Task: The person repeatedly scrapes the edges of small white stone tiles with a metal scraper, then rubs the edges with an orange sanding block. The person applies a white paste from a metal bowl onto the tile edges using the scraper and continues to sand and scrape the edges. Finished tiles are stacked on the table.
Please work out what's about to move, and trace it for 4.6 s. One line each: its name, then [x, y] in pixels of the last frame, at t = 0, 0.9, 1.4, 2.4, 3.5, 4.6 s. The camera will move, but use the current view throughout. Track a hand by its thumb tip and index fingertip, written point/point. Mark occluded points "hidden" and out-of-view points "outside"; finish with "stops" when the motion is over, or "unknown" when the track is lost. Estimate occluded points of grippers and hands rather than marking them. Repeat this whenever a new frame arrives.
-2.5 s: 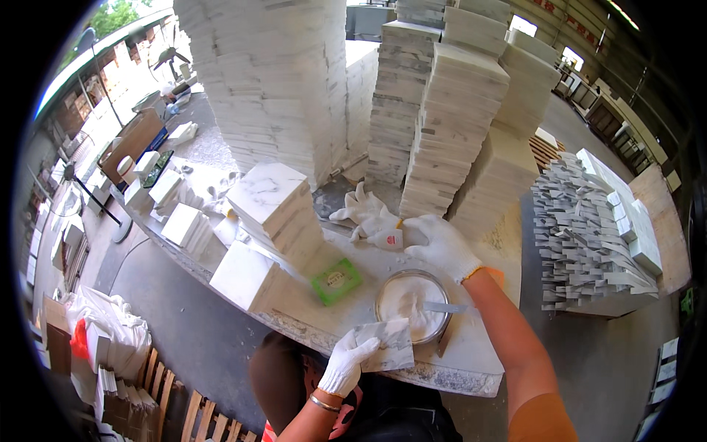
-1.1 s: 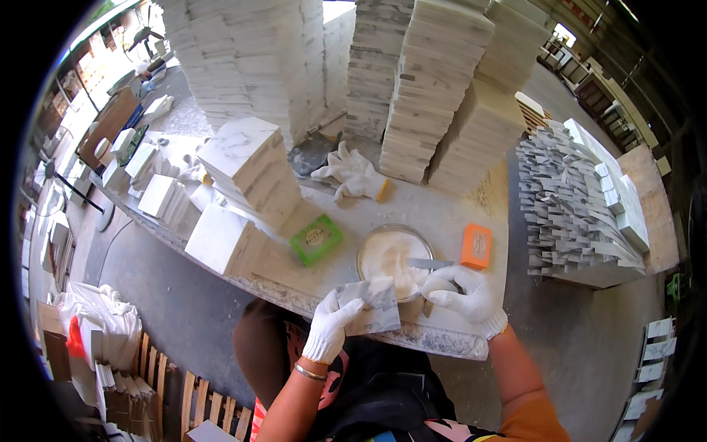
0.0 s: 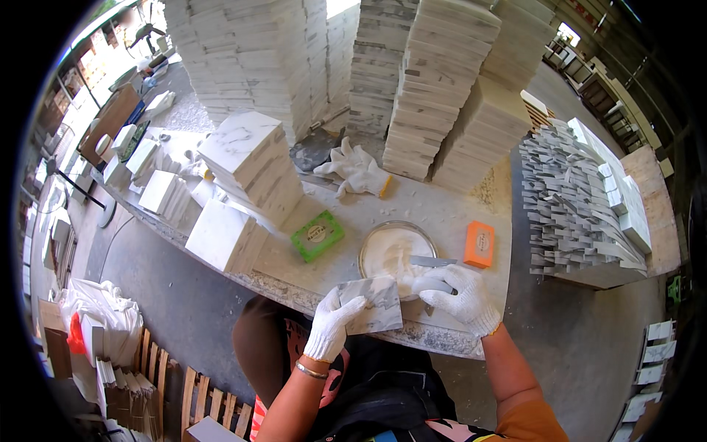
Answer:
small plastic glue bottle: [428, 284] [433, 280] [449, 209] [429, 203] stops
flat metal scraper: [432, 262] [432, 262] [432, 262] [430, 264] [420, 275] [413, 277]
right hand: [428, 298]/[426, 280] [435, 293]/[432, 279] [444, 223]/[446, 211] [438, 263]/[436, 255] [432, 273]/[429, 265] [432, 277]/[427, 269]

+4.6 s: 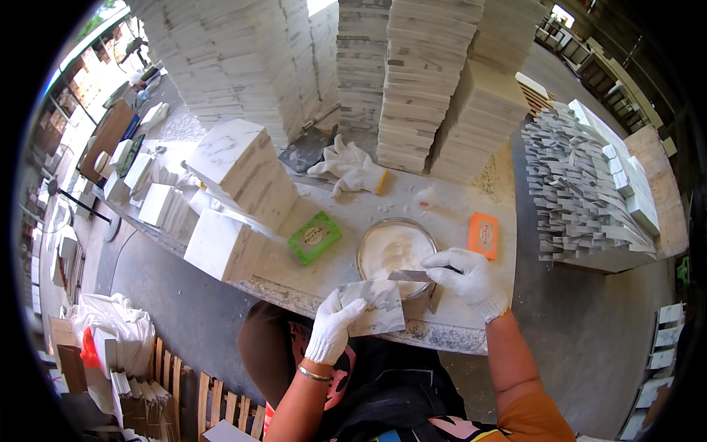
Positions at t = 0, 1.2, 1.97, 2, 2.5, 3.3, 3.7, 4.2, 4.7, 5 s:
small plastic glue bottle: [425, 198] [425, 191] [432, 279] [432, 278] [429, 279] [427, 279] [426, 279] [425, 280] [446, 209] [433, 192]
flat metal scraper: [413, 275] [434, 255] stops
right hand: [433, 274]/[428, 265] [420, 201]/[421, 187] [430, 295]/[428, 273] [430, 295]/[428, 274] [427, 298]/[427, 279] [427, 296]/[425, 279] [425, 294]/[422, 277] [423, 297]/[421, 277] [438, 222]/[441, 205] [425, 204]/[427, 192]

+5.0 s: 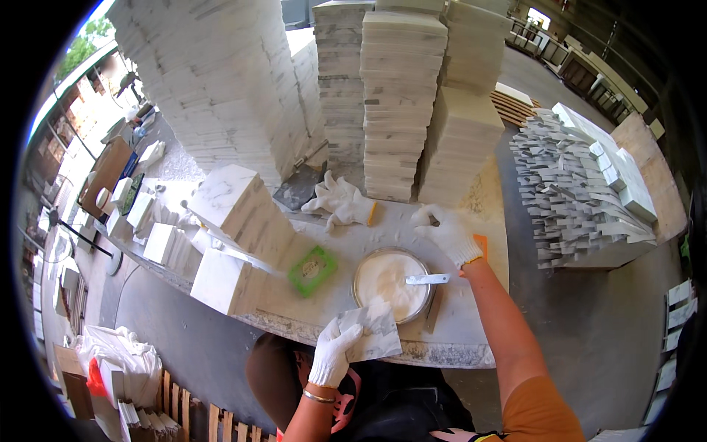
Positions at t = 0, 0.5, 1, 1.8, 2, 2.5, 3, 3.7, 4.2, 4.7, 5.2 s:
grey-veined white marble tile: [370, 333] [365, 333] [359, 319] [442, 315] [482, 322] [490, 309] [488, 318] [488, 318] [488, 319] [488, 319] [476, 326]
flat metal scraper: [426, 280] [426, 280] [418, 283] [499, 299] [519, 323] [508, 325] [497, 325] [507, 326] [496, 332] [520, 324] [491, 304]
left hand: [358, 324]/[360, 311] [352, 325]/[355, 312] [357, 307]/[355, 298] [446, 312]/[436, 286] [490, 318]/[487, 295] [493, 318]/[500, 285] [472, 345]/[486, 300] [472, 344]/[485, 299] [470, 346]/[486, 303] [470, 346]/[485, 302] [478, 347]/[486, 300]
right hand: [416, 230]/[417, 218] [433, 252]/[433, 241] [427, 285]/[421, 277] [507, 310]/[512, 292] [529, 336]/[526, 329] [519, 337]/[515, 325] [505, 337]/[503, 326] [517, 340]/[515, 329] [506, 340]/[504, 330] [529, 337]/[526, 323] [502, 319]/[501, 298]

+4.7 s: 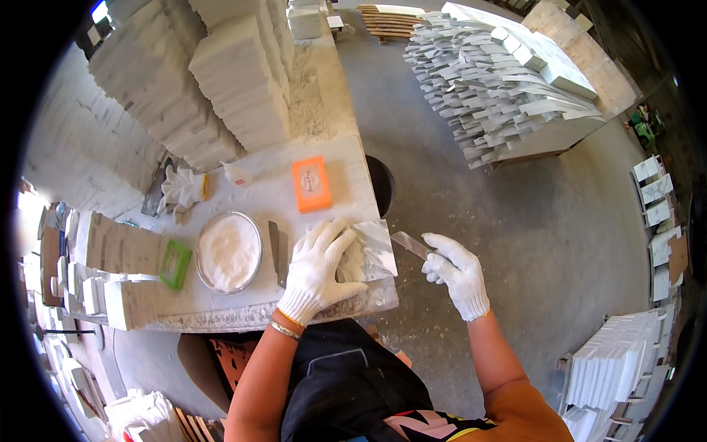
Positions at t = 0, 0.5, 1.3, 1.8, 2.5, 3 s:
grey-veined white marble tile: [366, 251] [357, 262] [366, 260] [370, 250] stops
flat metal scraper: [412, 245] [333, 236] [252, 242] stops
orange sanding block: [312, 183] [312, 183] [307, 174] [426, 246] [408, 265] [405, 250]
right hand: [432, 259]/[426, 241] [360, 250]/[351, 223] [302, 194]/[308, 163] [435, 248]/[424, 214] [405, 270]/[413, 232] [402, 255]/[412, 223]

